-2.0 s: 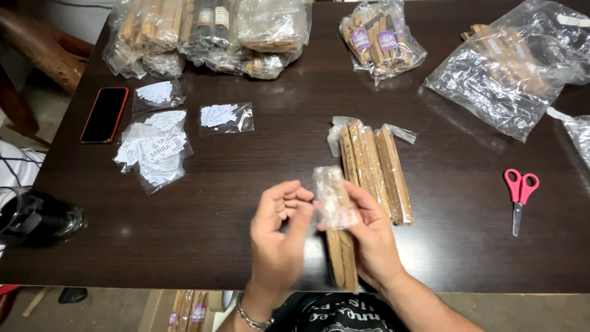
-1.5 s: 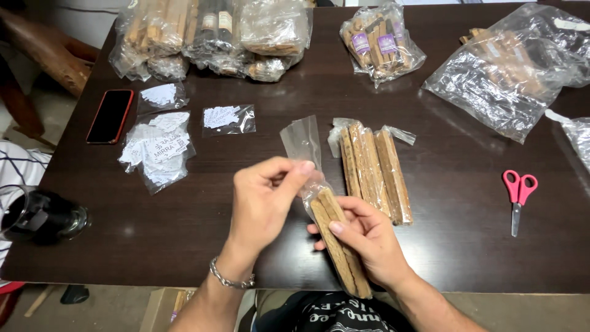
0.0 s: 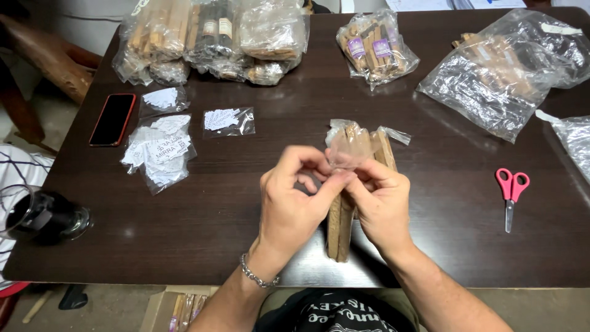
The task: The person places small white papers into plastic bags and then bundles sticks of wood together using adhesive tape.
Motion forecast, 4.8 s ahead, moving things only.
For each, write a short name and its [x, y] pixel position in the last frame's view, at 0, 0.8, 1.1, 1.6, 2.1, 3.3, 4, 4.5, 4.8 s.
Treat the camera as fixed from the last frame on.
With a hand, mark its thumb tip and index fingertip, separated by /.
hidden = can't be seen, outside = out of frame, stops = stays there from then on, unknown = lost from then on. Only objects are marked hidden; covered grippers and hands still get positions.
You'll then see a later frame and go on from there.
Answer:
wood sticks in clear sleeve with long top: [340, 214] [340, 222] [339, 218] [339, 213] [340, 214] [342, 212] [319, 190] [311, 161] [288, 160]
wood sticks in clear sleeve: [349, 166] [349, 166] [349, 166] [349, 166] [349, 166] [349, 166] [349, 166] [333, 160] [308, 158]
wood sticks in clear sleeve: [374, 166] [374, 166] [374, 166] [374, 166] [374, 166] [374, 166] [374, 166] [379, 151] [380, 149]
darker wood sticks in clear sleeve: [384, 150] [384, 150] [384, 150] [384, 150] [384, 150] [384, 150] [384, 150] [405, 145] [409, 144]
left hand: [346, 173]/[329, 163] [338, 159]/[353, 161] [342, 150]/[346, 150] [338, 147]/[340, 154] [345, 149]/[345, 158] [339, 154]/[344, 153] [318, 127]/[295, 96] [349, 222]/[342, 185] [330, 211]/[315, 181]
right hand: [335, 164]/[333, 158] [334, 171]/[339, 160] [346, 159]/[351, 155] [351, 143]/[356, 140] [350, 135]/[357, 140] [353, 162]/[335, 132] [368, 223]/[363, 185] [371, 212]/[372, 178] [375, 210]/[381, 183]

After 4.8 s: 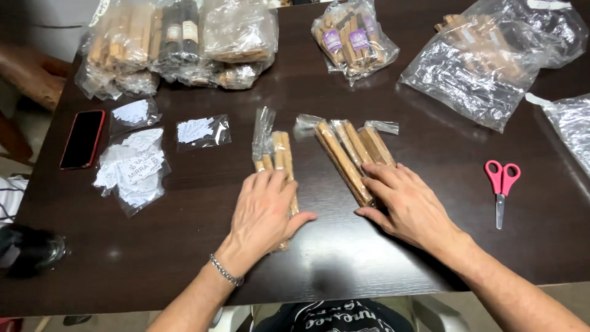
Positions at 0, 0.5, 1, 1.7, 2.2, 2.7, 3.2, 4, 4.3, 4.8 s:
wood sticks in clear sleeve with long top: [265, 168] [264, 195] stops
wood sticks in clear sleeve: [284, 164] [283, 179] stops
wood sticks in clear sleeve: [343, 166] [325, 174] [321, 185] [339, 166] [355, 189] stops
wood sticks in clear sleeve: [358, 151] [358, 157] [351, 164] [358, 160] [373, 177] stops
darker wood sticks in clear sleeve: [380, 151] [379, 156] [385, 164] [382, 166] [392, 172] stops
left hand: [312, 218]/[295, 187] [336, 244]/[338, 204] [312, 265]/[295, 220] [295, 260]/[275, 227] [294, 259]/[283, 232] stops
right hand: [359, 213]/[363, 184] [348, 229]/[349, 196] [353, 235]/[349, 206] [349, 236]/[343, 201] [398, 244]/[410, 206] [397, 232]/[411, 191] stops

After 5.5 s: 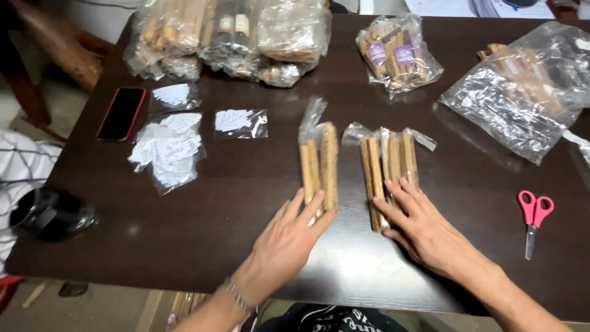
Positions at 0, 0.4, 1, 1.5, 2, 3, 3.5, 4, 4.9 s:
wood sticks in clear sleeve with long top: [311, 175] [318, 124] [319, 136] stops
wood sticks in clear sleeve: [329, 166] [338, 124] stops
wood sticks in clear sleeve: [373, 182] [355, 127] stops
wood sticks in clear sleeve: [393, 164] [376, 119] [375, 132] stops
darker wood sticks in clear sleeve: [409, 162] [393, 120] [392, 140] stops
roll of clear adhesive tape: hidden hidden hidden [213, 331] outside [202, 326] outside outside [274, 301]
left hand: [295, 229]/[333, 209] [312, 179]/[339, 156] [209, 314]/[206, 300] outside outside outside outside outside [279, 293]/[278, 269]
right hand: [385, 233]/[376, 200] [363, 189]/[363, 147] [398, 290]/[384, 252] outside/[277, 316] [247, 330]/[229, 294] [220, 296]/[214, 292] [207, 298]/[213, 300] [255, 318]/[258, 313] [301, 324]/[298, 264]

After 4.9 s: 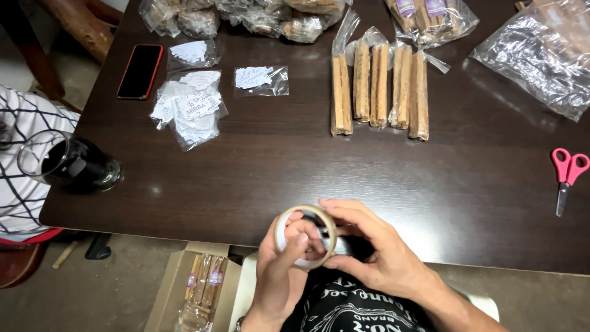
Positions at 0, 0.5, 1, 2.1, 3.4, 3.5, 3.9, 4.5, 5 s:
roll of clear adhesive tape: [305, 237] [328, 235] [337, 239] [389, 212] [374, 231] [389, 239] [386, 222] [352, 206] [353, 206]
left hand: [306, 238]/[302, 218] [327, 239]/[332, 212] [336, 237]/[347, 220] [400, 229]/[392, 204] [362, 203]/[365, 198] [361, 233]/[373, 204] [367, 245]/[360, 242] [367, 230]/[364, 228] [370, 228]/[357, 235]
right hand: [328, 264]/[325, 209] [360, 227]/[360, 215] [368, 254]/[362, 225] [377, 245]/[383, 171] [373, 269]/[362, 187] [407, 282]/[372, 200] [414, 207]/[371, 200] [379, 225]/[383, 211] [383, 228]/[390, 192]

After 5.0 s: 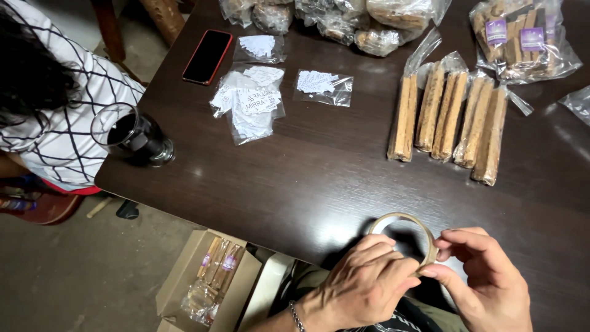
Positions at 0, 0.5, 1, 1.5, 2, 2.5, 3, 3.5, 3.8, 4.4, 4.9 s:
roll of clear adhesive tape: [403, 243] [398, 238] [391, 235] [389, 236] [392, 239] [373, 219] [389, 228] [397, 229] [402, 233] [433, 257] [440, 250]
left hand: [421, 273]/[405, 277] [419, 268]/[404, 274] [412, 264]/[401, 267] [410, 265]/[403, 262] [415, 268]/[405, 265] [393, 248]/[388, 244] [415, 262]/[404, 258] [422, 256]/[408, 257] [409, 261]/[392, 242] [435, 261]/[436, 238] [450, 239]/[440, 243]
right hand: [429, 271]/[445, 236] [422, 271]/[444, 229] [413, 265]/[426, 231] [428, 246]/[432, 230] [434, 244]/[429, 226] [448, 244]/[446, 211] [423, 233]/[417, 227] [437, 228]/[428, 226] [453, 230]/[440, 236] [524, 266]/[496, 268] [478, 263]/[502, 265]

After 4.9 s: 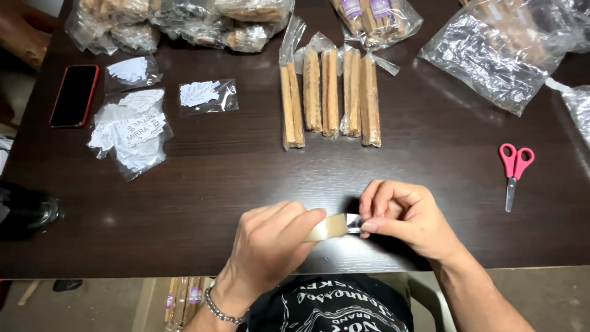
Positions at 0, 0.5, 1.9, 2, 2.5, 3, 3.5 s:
roll of clear adhesive tape: [324, 228] [302, 209] [172, 211] [172, 211] [227, 205] [167, 210] [164, 208]
left hand: [319, 218]/[317, 223] [272, 208]/[292, 189] [158, 200]/[151, 201] [159, 200]/[151, 201] [214, 192]/[209, 196] [160, 199]/[147, 204] [156, 205]/[142, 191]
right hand: [365, 227]/[383, 221] [396, 217]/[398, 180] [413, 252]/[404, 198] [412, 253]/[402, 204] [464, 237]/[457, 203] [471, 228]/[457, 203] [478, 224]/[470, 200]

